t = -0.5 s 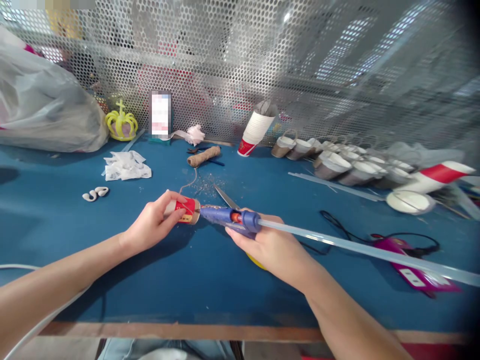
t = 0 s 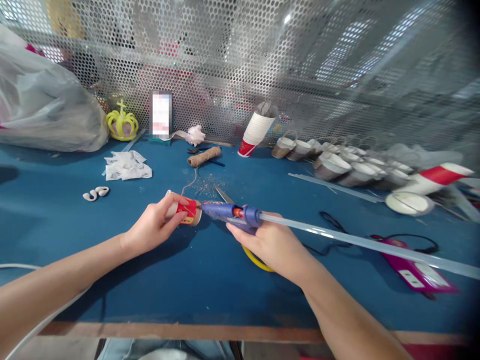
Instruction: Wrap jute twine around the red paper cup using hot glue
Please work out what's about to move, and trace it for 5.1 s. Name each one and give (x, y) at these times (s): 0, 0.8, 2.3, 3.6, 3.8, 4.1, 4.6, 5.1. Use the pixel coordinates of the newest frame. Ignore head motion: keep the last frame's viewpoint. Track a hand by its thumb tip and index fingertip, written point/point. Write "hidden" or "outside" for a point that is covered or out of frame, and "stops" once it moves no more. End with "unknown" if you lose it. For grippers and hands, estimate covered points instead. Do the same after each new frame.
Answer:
blue hot glue gun: (234, 215) (235, 213) (234, 214) (233, 217) (244, 200) (254, 173) (245, 179) (248, 181)
right hand: (232, 224)/(232, 229) (234, 225)/(231, 227) (232, 223)/(234, 228) (230, 228)/(230, 230) (235, 217)/(241, 222) (254, 175)/(258, 189) (244, 178)/(252, 184) (216, 200)/(213, 210)

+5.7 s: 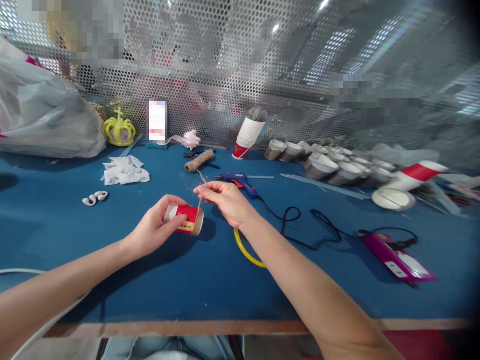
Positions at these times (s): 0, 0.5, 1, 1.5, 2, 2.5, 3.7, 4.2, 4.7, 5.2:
spool of jute twine: (199, 160) (200, 161) (201, 160) (202, 162) (202, 162) (202, 162) (202, 162) (202, 162) (188, 159) (187, 160)
black power cord: (291, 228) (291, 228) (291, 228) (291, 228) (291, 228) (293, 240) hidden (307, 219) stops
left hand: (186, 214)/(184, 207) (185, 218)/(185, 208) (183, 220)/(185, 210) (184, 218)/(183, 196) (187, 214)/(192, 203) (184, 212)/(186, 201) (186, 211)/(188, 202) (187, 213)/(191, 204) (187, 215)/(189, 213) (184, 215)/(186, 210)
right hand: (198, 190)/(196, 190) (195, 194)/(194, 198) (189, 201)/(192, 202) (198, 205)/(197, 204) (204, 221)/(202, 204) (296, 244)/(290, 244) unknown

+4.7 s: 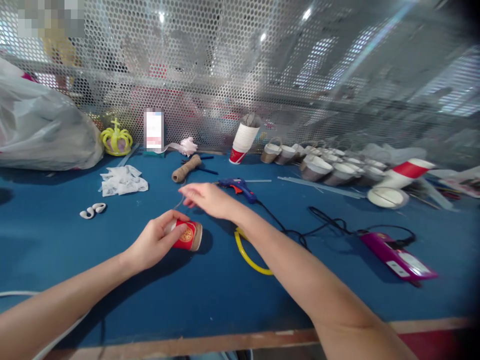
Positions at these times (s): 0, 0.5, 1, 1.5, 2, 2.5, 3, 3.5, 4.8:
red paper cup: (187, 235) (186, 232) (184, 225) stops
blue hot glue gun: (239, 187) (237, 183) (238, 201) (230, 217) (229, 221) (230, 227) (231, 219) (228, 216) (229, 226)
left hand: (187, 225)/(189, 223) (184, 225)/(186, 220) (182, 223)/(183, 217) (179, 216)/(175, 219) (180, 219)/(177, 220) stops
right hand: (188, 187)/(184, 195) (239, 191)/(240, 186) (234, 216)/(231, 215) (228, 229)/(234, 238) (229, 231)/(233, 238) (232, 234)/(241, 242) (230, 229)/(235, 237) (228, 226)/(236, 235) (232, 235)/(238, 242)

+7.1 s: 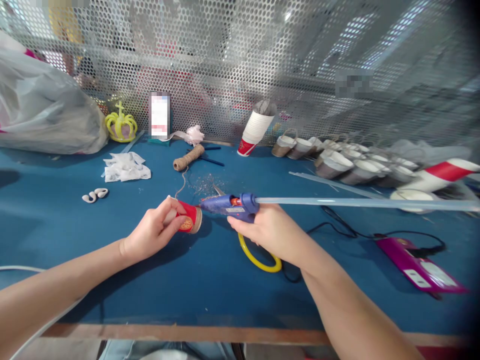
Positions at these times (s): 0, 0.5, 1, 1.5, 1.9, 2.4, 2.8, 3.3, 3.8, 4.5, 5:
red paper cup: (187, 218) (188, 219) (188, 219) (188, 218) (185, 216) (183, 207) (185, 211) (181, 213) (186, 218) (183, 217) (175, 206)
blue hot glue gun: (233, 206) (232, 204) (235, 208) (236, 210) (234, 215) (251, 172) (248, 182) stops
left hand: (182, 217)/(181, 216) (182, 218)/(182, 218) (182, 218)/(182, 218) (181, 216)/(181, 215) (181, 210)/(179, 211) (177, 210)/(176, 208) (179, 217)/(181, 213) (179, 206)/(178, 195) (180, 215)/(181, 202) (177, 209)/(177, 199) (173, 197)/(171, 191)
right hand: (233, 217)/(242, 226) (231, 216)/(238, 226) (233, 219)/(244, 230) (233, 221)/(242, 231) (233, 228)/(238, 235) (245, 174)/(248, 186) (204, 176)/(206, 190) (197, 172)/(193, 178) (194, 180)/(189, 186) (189, 188)/(188, 197) (188, 207)/(186, 209)

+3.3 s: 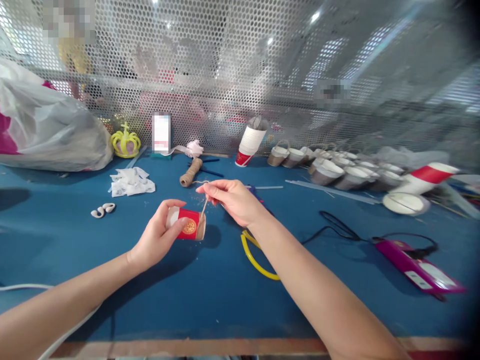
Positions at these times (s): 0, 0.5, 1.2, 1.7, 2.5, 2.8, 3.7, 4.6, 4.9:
red paper cup: (188, 224) (193, 229) (191, 228) (182, 217) (183, 217) (186, 216) (194, 231) stops
left hand: (186, 218)/(184, 207) (188, 226)/(188, 214) (185, 221)/(183, 211) (180, 210)/(177, 204) (181, 213)/(180, 207) (182, 219)/(183, 208) (193, 234)/(201, 218) (192, 230)/(193, 222) (193, 227)/(194, 221)
right hand: (202, 186)/(198, 191) (199, 192)/(194, 198) (194, 200)/(193, 208) (194, 219)/(192, 220) (196, 220)/(195, 224) (201, 211)/(202, 216) (192, 205)/(191, 215) (193, 214)/(194, 217) (194, 210)/(194, 215)

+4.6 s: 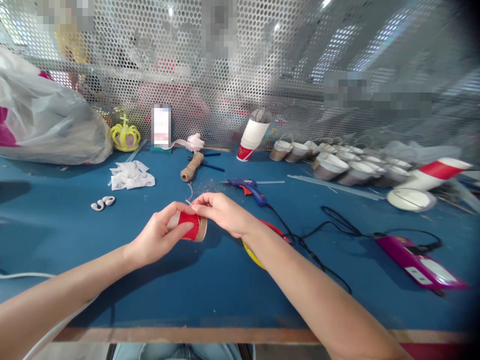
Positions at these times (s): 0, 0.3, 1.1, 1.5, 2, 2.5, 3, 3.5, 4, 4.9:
blue hot glue gun: (247, 187) (247, 187) (247, 187) (250, 180) (243, 208) (239, 215) (238, 220) (238, 222) (234, 211) (235, 213)
right hand: (192, 208)/(193, 211) (192, 203)/(193, 208) (237, 182)/(233, 181) (252, 192)/(251, 184) (236, 220)/(237, 227) (234, 228)/(245, 243) (235, 231)/(244, 242) (235, 233)/(240, 241) (231, 224)/(239, 236) (232, 224)/(240, 236)

